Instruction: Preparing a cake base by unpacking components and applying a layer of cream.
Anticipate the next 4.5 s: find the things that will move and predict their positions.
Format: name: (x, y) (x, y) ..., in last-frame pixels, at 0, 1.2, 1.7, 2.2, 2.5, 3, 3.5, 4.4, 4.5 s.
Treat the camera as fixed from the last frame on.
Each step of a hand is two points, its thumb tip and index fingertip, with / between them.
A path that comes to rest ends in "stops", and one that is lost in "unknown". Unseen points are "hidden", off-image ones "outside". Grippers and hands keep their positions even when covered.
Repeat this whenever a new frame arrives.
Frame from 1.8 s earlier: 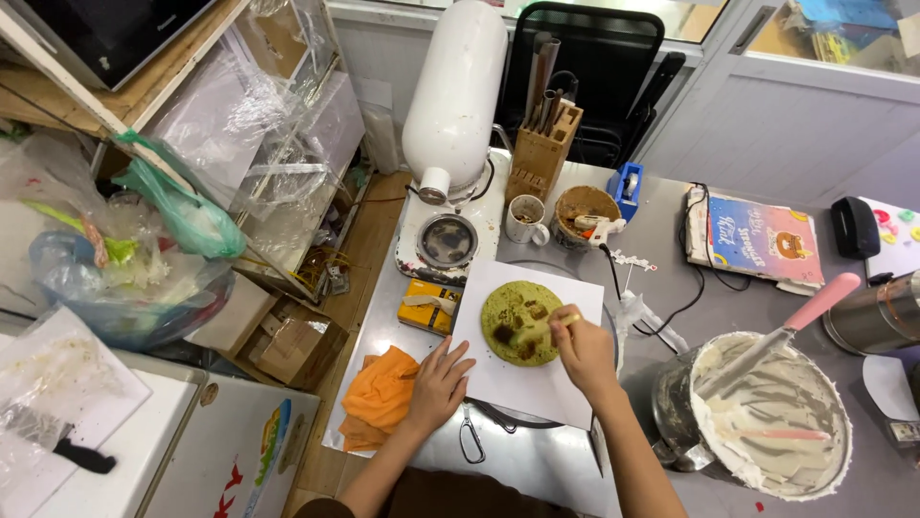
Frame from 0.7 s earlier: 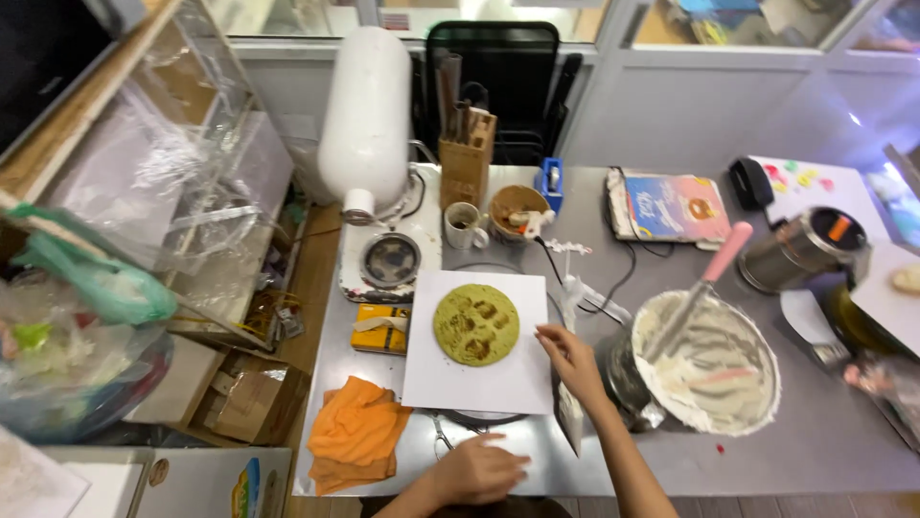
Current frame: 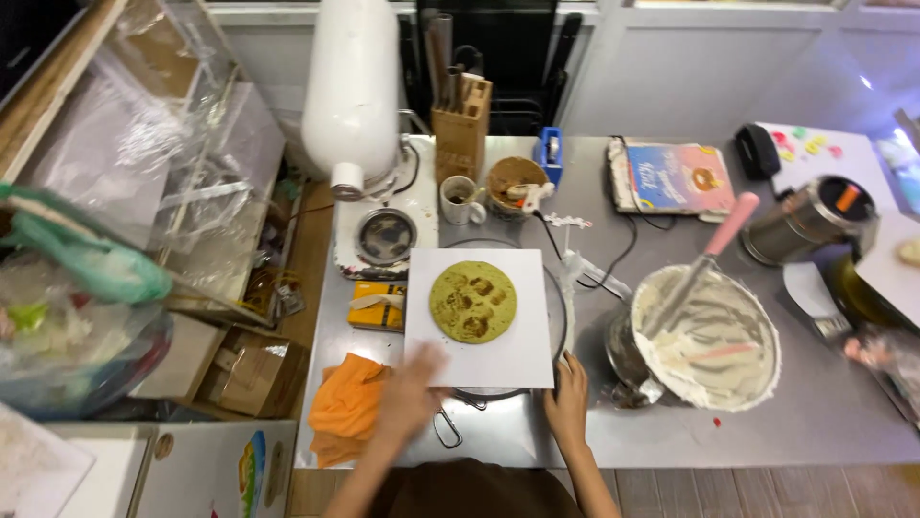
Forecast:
pink silicone spatula: (714, 354) (714, 354) (714, 354) (714, 354) (714, 354) (714, 354) (714, 354) (673, 352) (674, 351)
green cake layer on white square board: (473, 304) hidden hidden hidden (487, 302) (487, 302) (487, 302) (493, 305) (495, 305)
left hand: (444, 389)/(435, 349) outside outside outside outside/(209, 508) (437, 458)/(422, 417) (444, 392)/(426, 362) (475, 352)/(459, 321) (526, 362)/(513, 333)

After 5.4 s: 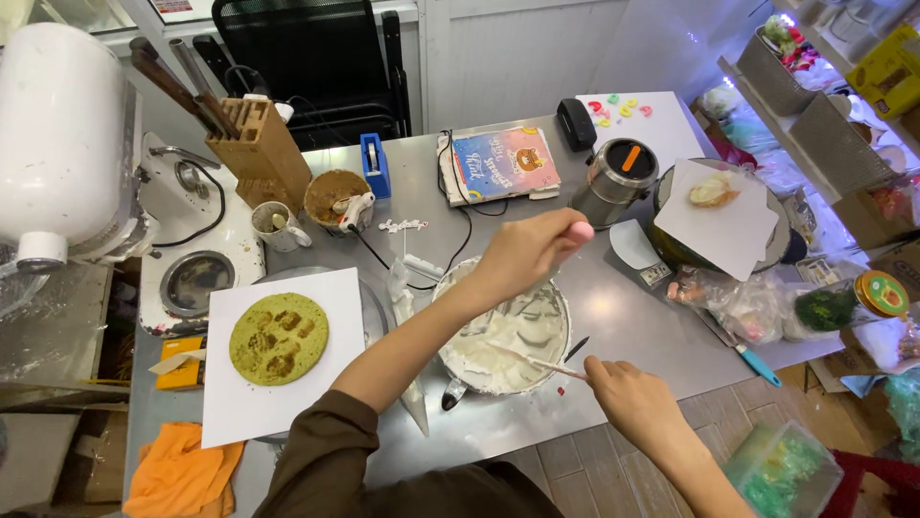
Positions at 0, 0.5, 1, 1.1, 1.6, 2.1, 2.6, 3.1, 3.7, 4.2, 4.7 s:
pink silicone spatula: (532, 361) (504, 333) (503, 287) (493, 287) (497, 318) (604, 376) (564, 314) (625, 332) (549, 280) (315, 316) outside
pink-handled metal palette knife: (572, 235) (534, 257) (534, 257) (534, 257) (534, 257) (534, 257) (534, 257) (534, 257) (534, 257) (534, 257) hidden
steel mixing bowl of cream: (503, 331) (503, 331) (503, 331) (496, 323) (493, 318) (494, 314) (493, 308) (495, 308) (509, 284) stops
left hand: (581, 241)/(581, 223) (543, 256)/(541, 193) (445, 407)/(430, 383) (452, 407)/(444, 390) (453, 406)/(446, 401) (460, 401)/(451, 396) (459, 393)/(453, 388) (460, 391)/(452, 384) (459, 374)/(443, 349) (338, 413)/(343, 406) outside
right hand: (592, 383)/(596, 375) (541, 342)/(527, 324) (550, 325)/(539, 304) (535, 309)/(522, 294) (537, 323)/(533, 315) (659, 399)/(654, 402) (625, 356)/(606, 328) (713, 362)/(670, 335) (542, 342)/(532, 335) (341, 380)/(336, 379) (178, 478)/(172, 452)

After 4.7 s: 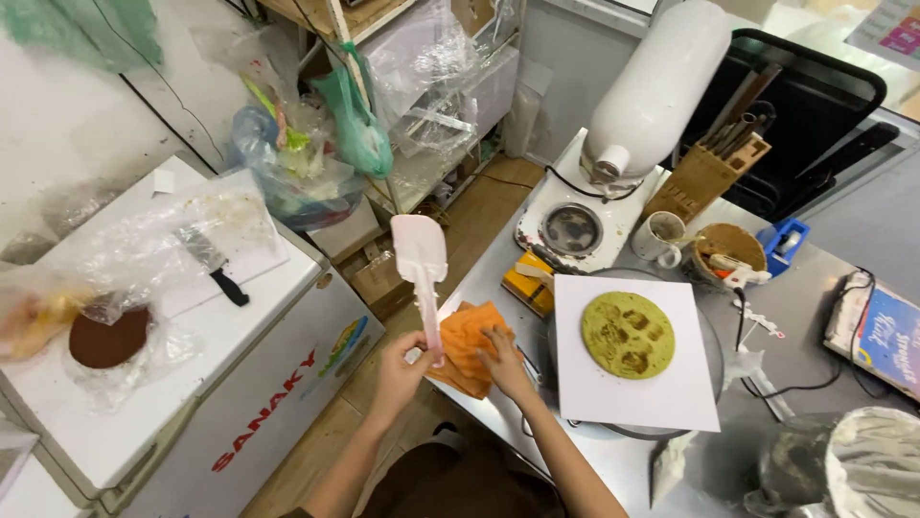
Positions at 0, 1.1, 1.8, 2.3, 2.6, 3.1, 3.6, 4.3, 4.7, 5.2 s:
pink silicone spatula: (425, 288) (428, 251) (554, 290) (550, 256) (550, 251) (487, 248) (481, 265) (528, 266) (556, 296) (551, 299)
bright orange cloth: (470, 338) (486, 328) (479, 335) (476, 346) (458, 335) (455, 346) (456, 350) (478, 345) (491, 355) (488, 354)
left hand: (442, 351)/(439, 350) (439, 309)/(435, 295) (473, 339)/(480, 330) (450, 337)/(489, 346) (413, 308)/(448, 306) (447, 309)/(457, 284) (466, 315)/(461, 308) (444, 329)/(446, 322) (461, 355)/(460, 348) (473, 340)/(466, 330)
right hand: (478, 352)/(483, 330) (506, 311)/(502, 322) (513, 335)/(506, 317) (509, 315)/(492, 325) (508, 312)/(499, 302) (491, 322)/(478, 323) (481, 330)/(471, 317) (509, 319)/(491, 332) (521, 321)/(501, 334) (511, 328)/(489, 321)

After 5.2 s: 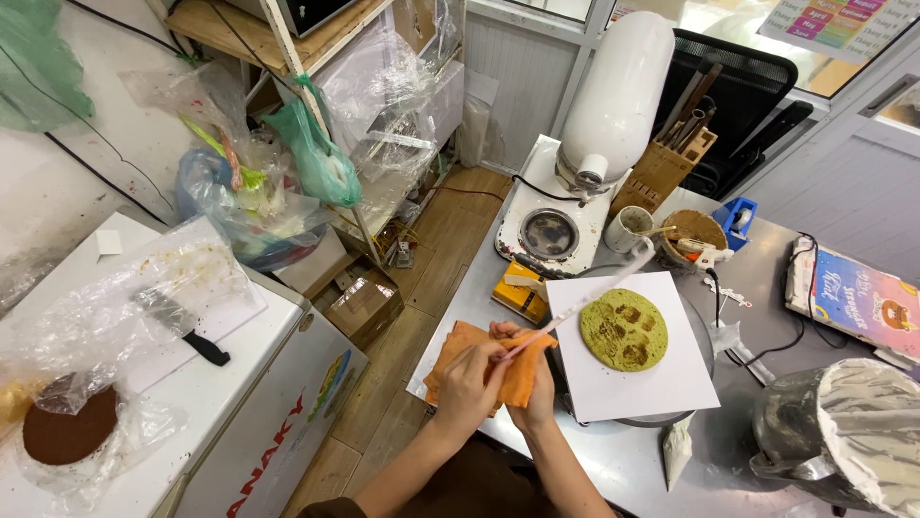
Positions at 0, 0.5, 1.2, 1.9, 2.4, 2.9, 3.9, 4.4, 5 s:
pink silicone spatula: (575, 307) (549, 292) (448, 260) (438, 268) (413, 269) (451, 275) (749, 378) outside (911, 387)
bright orange cloth: (520, 371) (514, 359) (519, 329) (484, 364) (486, 356) (471, 378) (461, 370) stops
left hand: (508, 361)/(501, 352) (494, 363)/(484, 356) (445, 343)/(420, 343) (437, 348)/(414, 348) (414, 349)/(393, 348) (440, 350)/(418, 352) (481, 367)/(489, 358) (704, 475)/(710, 449) (788, 472)/(788, 404)
right hand: (538, 341)/(514, 338) (526, 331)/(513, 324) (551, 303)/(532, 282) (499, 357)/(502, 365) (515, 337)/(514, 316) (478, 346)/(458, 343) (749, 434)/(735, 425) outside outside

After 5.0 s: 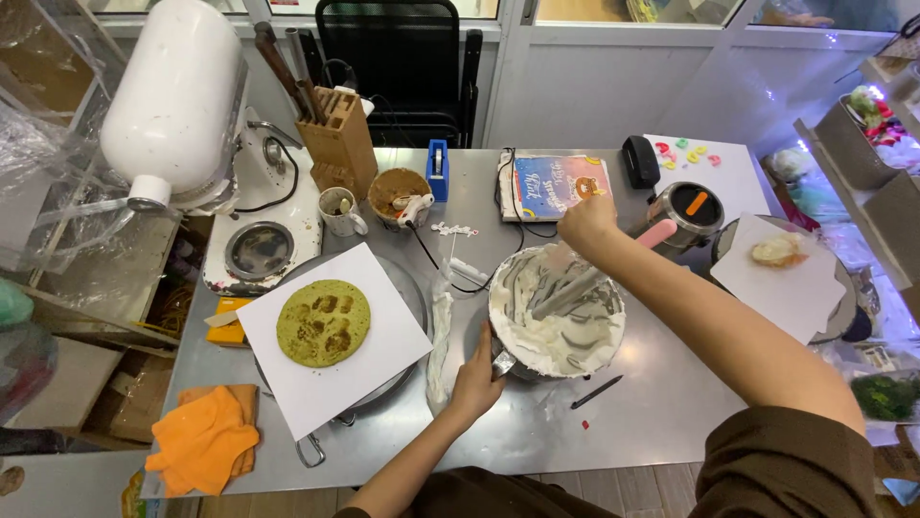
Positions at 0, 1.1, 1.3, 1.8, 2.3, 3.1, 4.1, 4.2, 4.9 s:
pink silicone spatula: (561, 256) (610, 352) (582, 373) (537, 326) (356, 317) (531, 302) (536, 315) (531, 322) (527, 302)
steel mixing bowl of cream: (555, 317) (553, 315) (555, 317) (558, 313) (559, 310) (550, 336) (546, 334) stops
left hand: (501, 376)/(479, 318) (532, 371)/(506, 357) (530, 382)/(514, 369) (557, 408)/(542, 377) (548, 412)/(528, 383) (495, 379)/(477, 359) (509, 410)/(499, 398) (513, 414)/(503, 401) (551, 433)/(542, 411)
right hand: (586, 236)/(580, 232) (639, 345)/(638, 341) (612, 375)/(609, 389) (570, 378)/(554, 379) (388, 352)/(391, 352) (557, 315)/(547, 304) (547, 309)/(547, 304) (541, 322)/(544, 319) (544, 310)/(550, 308)

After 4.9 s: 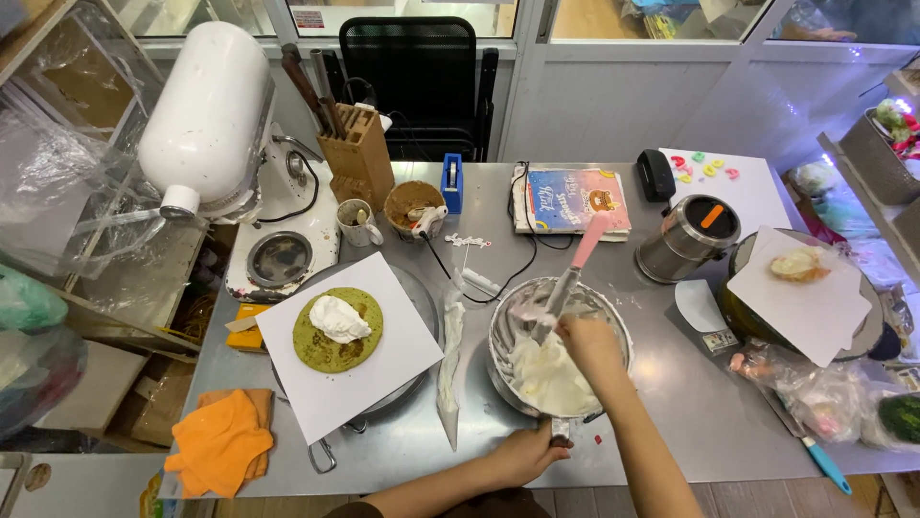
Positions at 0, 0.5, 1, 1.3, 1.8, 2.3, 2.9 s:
pink silicone spatula: (543, 318) (544, 342) (536, 353) (522, 346) (525, 366) (540, 365) (557, 358)
steel mixing bowl of cream: (559, 350) (557, 351) (551, 365) stops
left hand: (567, 453)/(558, 430) (569, 454)/(562, 434) (493, 415)/(485, 392) (474, 398)/(465, 383) (471, 397)/(464, 383) (471, 397)/(464, 382) (499, 441)/(487, 410)
right hand: (561, 327)/(566, 324) (547, 341)/(551, 334) (548, 352)/(548, 340) (544, 355)/(550, 339) (550, 372)/(549, 350) (573, 369)/(577, 351) (593, 357)/(589, 350)

